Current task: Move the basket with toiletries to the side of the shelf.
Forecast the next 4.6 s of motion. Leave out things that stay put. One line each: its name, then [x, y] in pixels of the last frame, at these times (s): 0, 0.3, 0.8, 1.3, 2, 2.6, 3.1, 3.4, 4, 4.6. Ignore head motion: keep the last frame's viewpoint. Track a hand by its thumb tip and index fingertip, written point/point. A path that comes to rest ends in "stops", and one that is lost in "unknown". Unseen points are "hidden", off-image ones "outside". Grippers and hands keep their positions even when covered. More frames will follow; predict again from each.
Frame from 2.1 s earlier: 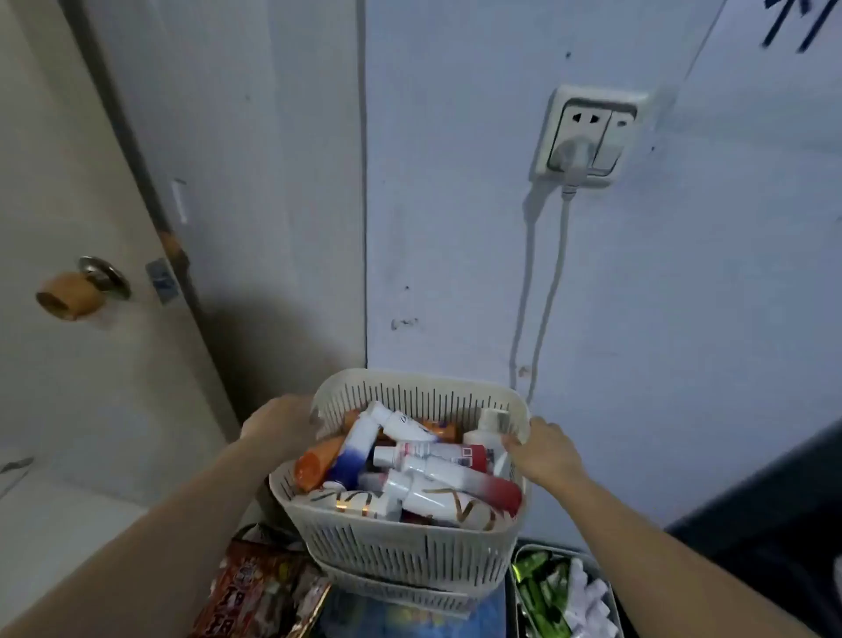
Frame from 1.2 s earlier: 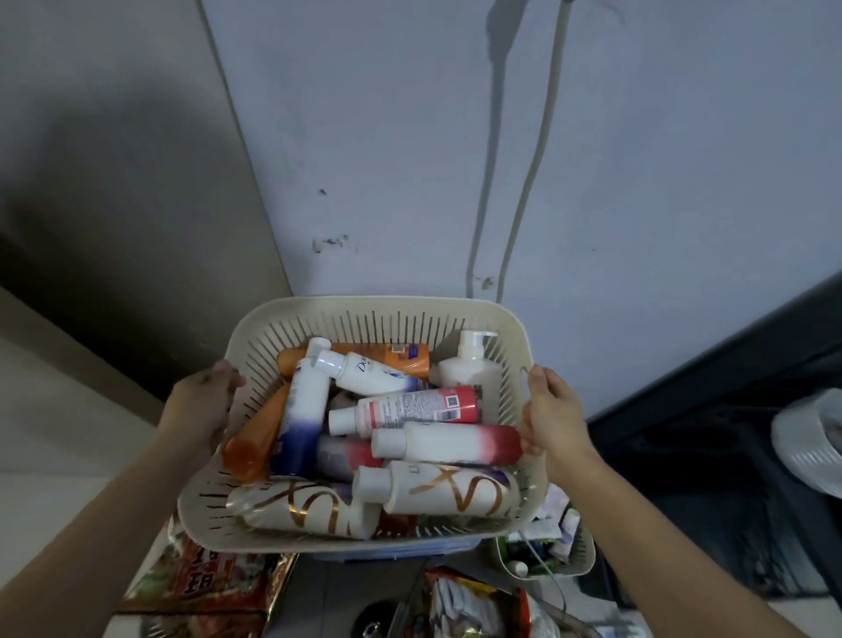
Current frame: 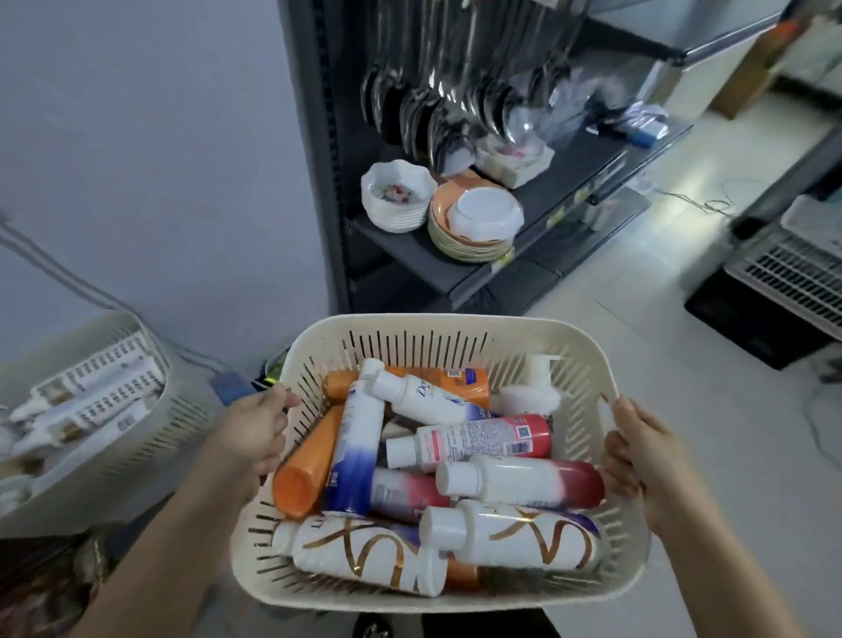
cream basket of assorted colorful toiletries: [441, 463] [540, 446] [731, 364] [829, 278] outside outside outside outside outside outside
left hand: [278, 378]/[300, 399] [405, 340]/[418, 360] [618, 273]/[624, 289] [739, 202]/[744, 217] outside outside outside outside outside outside
right hand: [614, 401]/[598, 414] [729, 423]/[726, 440] outside outside outside outside outside outside outside outside

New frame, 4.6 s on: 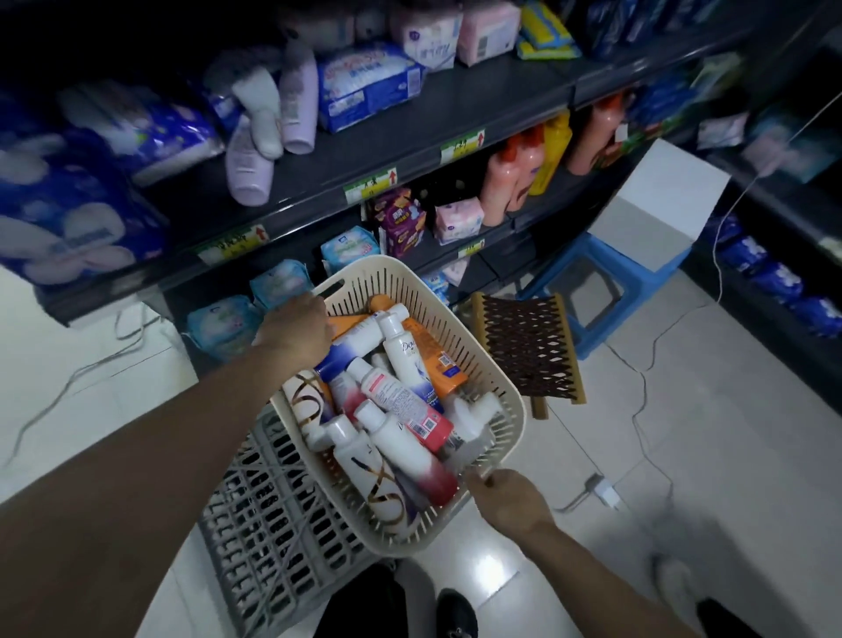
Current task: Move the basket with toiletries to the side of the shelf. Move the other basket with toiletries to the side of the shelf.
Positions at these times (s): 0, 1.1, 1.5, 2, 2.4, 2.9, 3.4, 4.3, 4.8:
cream basket of assorted colorful toiletries: [395, 405] [408, 431] [408, 431] [408, 431] hidden hidden hidden hidden hidden
left hand: [332, 321]/[316, 308] outside outside unknown
right hand: [469, 463]/[478, 499] outside outside unknown

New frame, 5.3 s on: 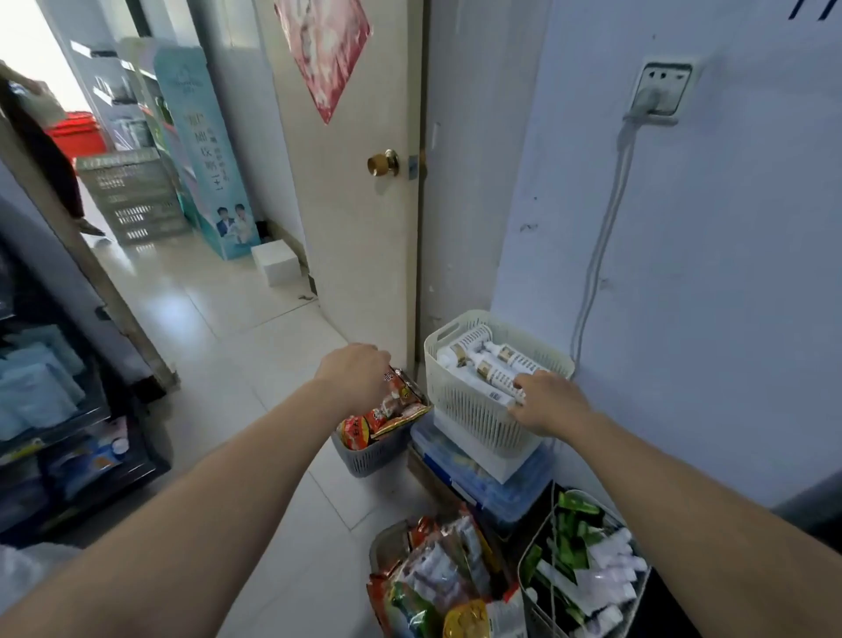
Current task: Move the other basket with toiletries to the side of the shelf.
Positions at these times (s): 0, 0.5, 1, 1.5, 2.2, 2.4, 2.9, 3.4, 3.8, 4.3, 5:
cream basket of white and gold pump bottles: [496, 380] [496, 380] [496, 380] [496, 380] [491, 374] [492, 374] [480, 383] [464, 411] [451, 493] [434, 618] outside
left hand: [390, 375]/[380, 365] [407, 316]/[407, 309] [435, 311]/[434, 309] [459, 318]/[455, 320] [458, 326]/[462, 325] [457, 320]/[466, 320] [451, 320]/[459, 321] [442, 327]/[454, 330] [438, 370]/[450, 368] [467, 440]/[490, 452] outside
right hand: [505, 403]/[516, 383] [488, 370]/[504, 365] [500, 357]/[515, 355] [526, 361]/[541, 369] [557, 373]/[563, 378] [561, 376]/[563, 381] [550, 397]/[556, 403] [546, 457]/[553, 463] [558, 599]/[558, 574] outside unknown

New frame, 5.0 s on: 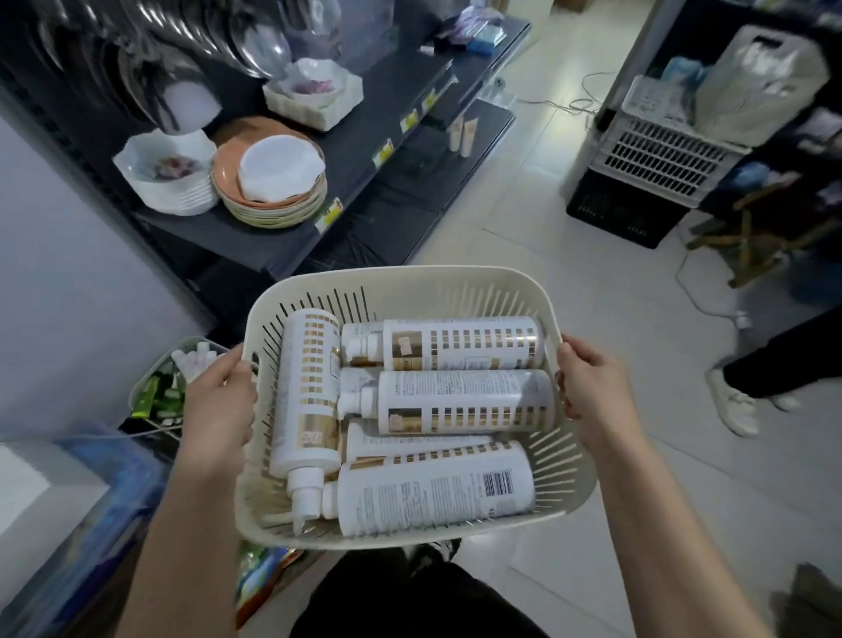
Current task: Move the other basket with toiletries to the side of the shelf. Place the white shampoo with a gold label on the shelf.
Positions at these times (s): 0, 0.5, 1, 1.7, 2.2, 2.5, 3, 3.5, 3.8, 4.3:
cream basket of white and gold pump bottles: [413, 405] [528, 282] [609, 173] [678, 83] [679, 50] [686, 36] [684, 30] [691, 32] [689, 41] [691, 43]
left hand: [242, 361]/[251, 337] [410, 212]/[424, 192] [534, 102]/[536, 98] [619, 35]/[616, 38] outside/[634, 6] outside outside outside/[712, 8] [707, 16]/[709, 23] [700, 20]/[707, 21]
right hand: [564, 345]/[553, 331] [669, 245]/[665, 230] [726, 153]/[729, 137] [768, 58]/[768, 45] [757, 44]/[752, 42] [755, 40]/[748, 42] [734, 47]/[735, 54] [716, 47]/[717, 58] [705, 52]/[707, 59] [694, 50]/[703, 66]

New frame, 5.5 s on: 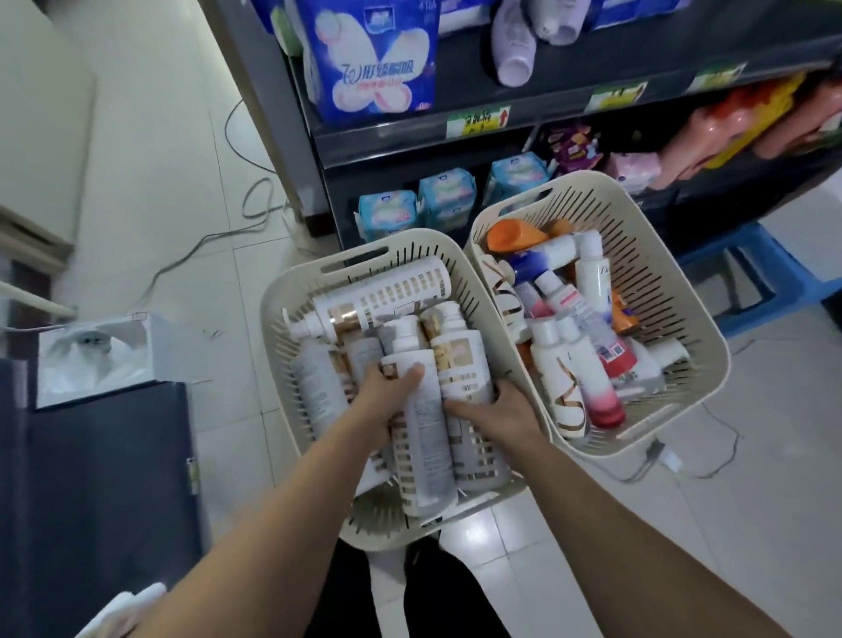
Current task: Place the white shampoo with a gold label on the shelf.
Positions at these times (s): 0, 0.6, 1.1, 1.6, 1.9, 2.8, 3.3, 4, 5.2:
white pump shampoo bottle with gold label: [418, 424] [399, 408] [153, 504] hidden hidden hidden hidden hidden hidden
white pump shampoo bottle with gold label: [467, 401] [462, 369] [286, 359] outside hidden hidden hidden hidden hidden
left hand: [428, 360]/[407, 366] [416, 345]/[419, 340] [38, 462]/[154, 400] unknown
right hand: [439, 403]/[471, 390] [443, 372]/[433, 366] [164, 458]/[203, 359] unknown

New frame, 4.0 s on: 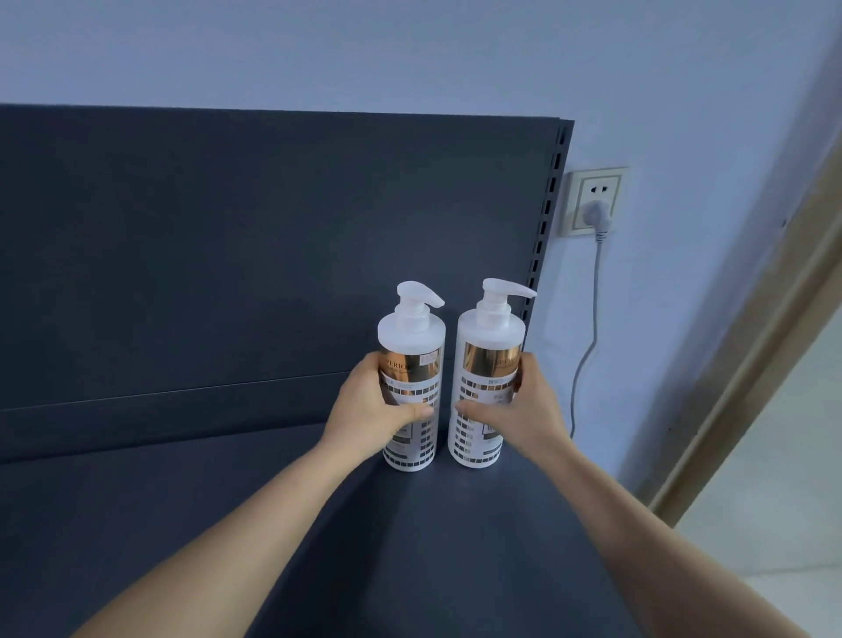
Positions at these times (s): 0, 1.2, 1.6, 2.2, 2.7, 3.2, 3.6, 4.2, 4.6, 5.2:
white pump shampoo bottle with gold label: [410, 388] [413, 365] [412, 365] [412, 365] hidden hidden hidden hidden hidden hidden
white pump shampoo bottle with gold label: [484, 384] [477, 361] [477, 359] [477, 359] hidden hidden hidden hidden hidden hidden
left hand: [433, 410]/[406, 362] [428, 387]/[375, 318] [473, 473]/[467, 383] outside unknown
right hand: [457, 410]/[494, 371] [475, 391]/[512, 349] [553, 487]/[593, 440] outside unknown

